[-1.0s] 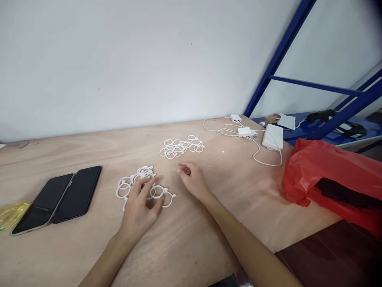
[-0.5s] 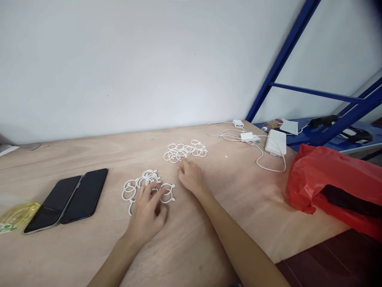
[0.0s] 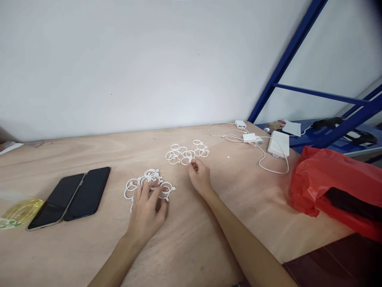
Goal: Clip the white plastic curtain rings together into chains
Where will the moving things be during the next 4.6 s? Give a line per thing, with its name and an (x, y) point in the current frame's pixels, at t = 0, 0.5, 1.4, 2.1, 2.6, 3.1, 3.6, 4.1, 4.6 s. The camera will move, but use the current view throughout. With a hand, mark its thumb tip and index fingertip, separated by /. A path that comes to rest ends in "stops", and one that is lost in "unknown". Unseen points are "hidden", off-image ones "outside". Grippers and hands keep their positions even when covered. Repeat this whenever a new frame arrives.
white plastic curtain ring: (187, 160) (187, 182) (170, 196) (169, 196) (163, 190) hidden hidden hidden hidden
white plastic curtain ring: hidden (186, 161) (186, 161) (186, 161) (186, 166) (189, 167) (209, 161) (202, 166) (167, 199)
white plastic curtain ring: hidden hidden hidden hidden hidden (184, 164) (206, 156) (207, 160) (207, 160)
left hand: (162, 197)/(167, 190) (168, 197)/(168, 181) (172, 202)/(168, 188) (172, 201)/(170, 190) (160, 196)/(162, 178) (164, 194)/(164, 183) (166, 196)/(167, 185) (166, 196)/(167, 186) (172, 201)/(171, 187)
right hand: (189, 164)/(188, 166) (179, 180)/(175, 180) (172, 192)/(170, 194) (172, 181)/(172, 189) (185, 175)/(186, 168) (196, 164)/(193, 162) (214, 158)/(215, 159) (207, 159)/(207, 162) (172, 194)/(172, 183)

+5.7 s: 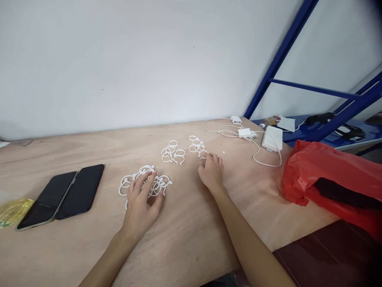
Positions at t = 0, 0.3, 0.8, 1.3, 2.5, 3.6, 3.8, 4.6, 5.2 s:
white plastic curtain ring: (204, 154) (195, 159) (157, 182) (158, 190) (155, 191) hidden hidden hidden hidden
white plastic curtain ring: (180, 153) (180, 153) (180, 153) (180, 153) (180, 153) (190, 163) (196, 157) (187, 163) (165, 169)
white plastic curtain ring: (178, 159) (178, 159) (178, 159) (178, 159) (178, 159) (181, 167) (186, 160) (174, 164) (174, 164)
left hand: (159, 190)/(159, 172) (160, 190)/(160, 175) (163, 190)/(156, 175) (163, 193)/(161, 183) (163, 192)/(163, 184) (158, 191)/(160, 180) (158, 191)/(161, 180) (158, 192)/(162, 180) (161, 190)/(157, 175)
right hand: (201, 163)/(200, 156) (196, 163)/(193, 164) (164, 182)/(166, 187) (163, 179)/(161, 183) (163, 178)/(164, 185) (193, 156)/(191, 160) (199, 153)/(198, 155) (187, 168)/(186, 168) (171, 173)/(171, 173)

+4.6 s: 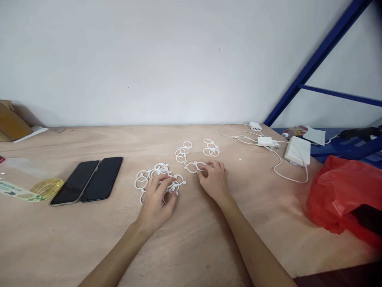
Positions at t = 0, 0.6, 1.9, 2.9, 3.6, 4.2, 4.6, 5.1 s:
white plastic curtain ring: (201, 166) (181, 169) (175, 189) hidden hidden hidden hidden hidden
white plastic curtain ring: (192, 167) (192, 167) (192, 167) (173, 180) (171, 188) hidden hidden hidden
white plastic curtain ring: (181, 158) (181, 158) (181, 158) (181, 158) (181, 158) (181, 158) (182, 157) (176, 185)
left hand: (172, 191)/(176, 180) (175, 189)/(172, 174) (175, 193)/(177, 195) (174, 186)/(167, 174) (172, 190)/(171, 180) (169, 189)/(173, 172) (169, 187)/(172, 175) (177, 192)/(174, 179)
right hand: (200, 171)/(200, 170) (187, 173)/(186, 173) (174, 184)/(172, 191) (176, 183)/(173, 188) (178, 178)/(176, 182) (188, 171)/(187, 162) (188, 162)/(186, 164) (186, 181)/(181, 181)

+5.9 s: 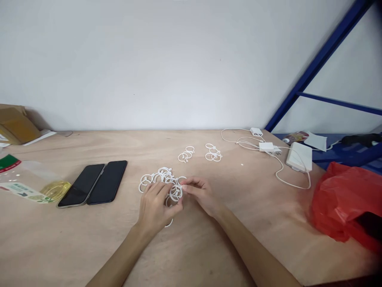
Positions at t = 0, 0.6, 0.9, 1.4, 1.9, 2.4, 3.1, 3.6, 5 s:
white plastic curtain ring: (183, 158) (183, 158) (182, 168) (177, 189) (175, 190) hidden hidden hidden hidden
white plastic curtain ring: (187, 154) (187, 154) (187, 154) (187, 154) (187, 154) (187, 154) (180, 179) (179, 189) hidden
left hand: (178, 195)/(176, 188) (174, 192)/(175, 176) (176, 191)/(174, 174) (179, 195)/(180, 179) (178, 193)/(179, 181) (168, 193)/(177, 177) (180, 193)/(175, 175) (179, 194)/(178, 181) (173, 196)/(181, 180)
right hand: (184, 183)/(182, 183) (189, 161)/(188, 161) (189, 170)/(188, 171) (186, 185)/(183, 187) (182, 183)/(177, 185) (194, 162)/(190, 155) (189, 174)/(187, 182) (183, 181)/(179, 182) (207, 164)/(209, 169)

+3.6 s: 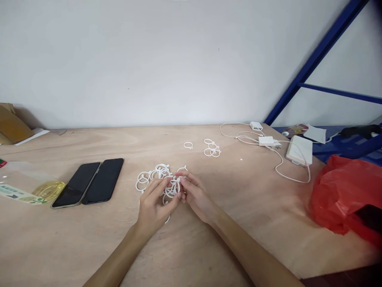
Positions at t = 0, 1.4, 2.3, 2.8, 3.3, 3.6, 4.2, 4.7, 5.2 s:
white plastic curtain ring: (208, 152) (212, 158) (176, 184) (178, 187) hidden hidden hidden hidden hidden
white plastic curtain ring: (215, 154) (215, 154) (215, 154) (215, 154) (215, 154) (214, 158) (168, 178) (166, 183) (175, 193)
left hand: (177, 192)/(175, 179) (170, 194)/(178, 177) (178, 192)/(176, 177) (178, 193)/(177, 178) (171, 190)/(176, 173) (172, 191)/(178, 174) (175, 186)/(170, 173) (173, 187)/(166, 174) (179, 196)/(178, 182)
right hand: (180, 178)/(176, 180) (205, 160)/(207, 165) (183, 176)/(177, 173) (181, 176)/(178, 183) (204, 163)/(204, 156) (207, 164)/(209, 158) (175, 185)/(166, 188) (175, 184)/(167, 184) (177, 181)/(173, 186)

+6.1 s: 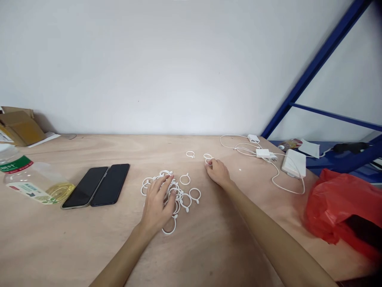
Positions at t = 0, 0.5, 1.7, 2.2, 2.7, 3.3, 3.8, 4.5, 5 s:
white plastic curtain ring: (209, 162) (218, 167) (182, 193) (188, 195) (192, 196) hidden hidden hidden hidden
white plastic curtain ring: (208, 156) (215, 168) (216, 169) (216, 169) (216, 169) (210, 173) (183, 184) (180, 186) (190, 190)
left hand: (172, 190)/(176, 176) (173, 190)/(176, 180) (180, 199)/(181, 182) (184, 201)/(184, 191) (183, 200)/(182, 188) (171, 180)/(172, 167) (184, 184)/(183, 174) (186, 191)/(184, 176) (194, 197)/(190, 180)
right hand: (207, 163)/(208, 163) (220, 161)/(219, 167) (181, 190)/(178, 189) (184, 185)/(181, 189) (189, 181)/(186, 186) (211, 177)/(210, 178) (188, 186)/(184, 190) (189, 185)/(190, 185) (193, 179)/(191, 181)

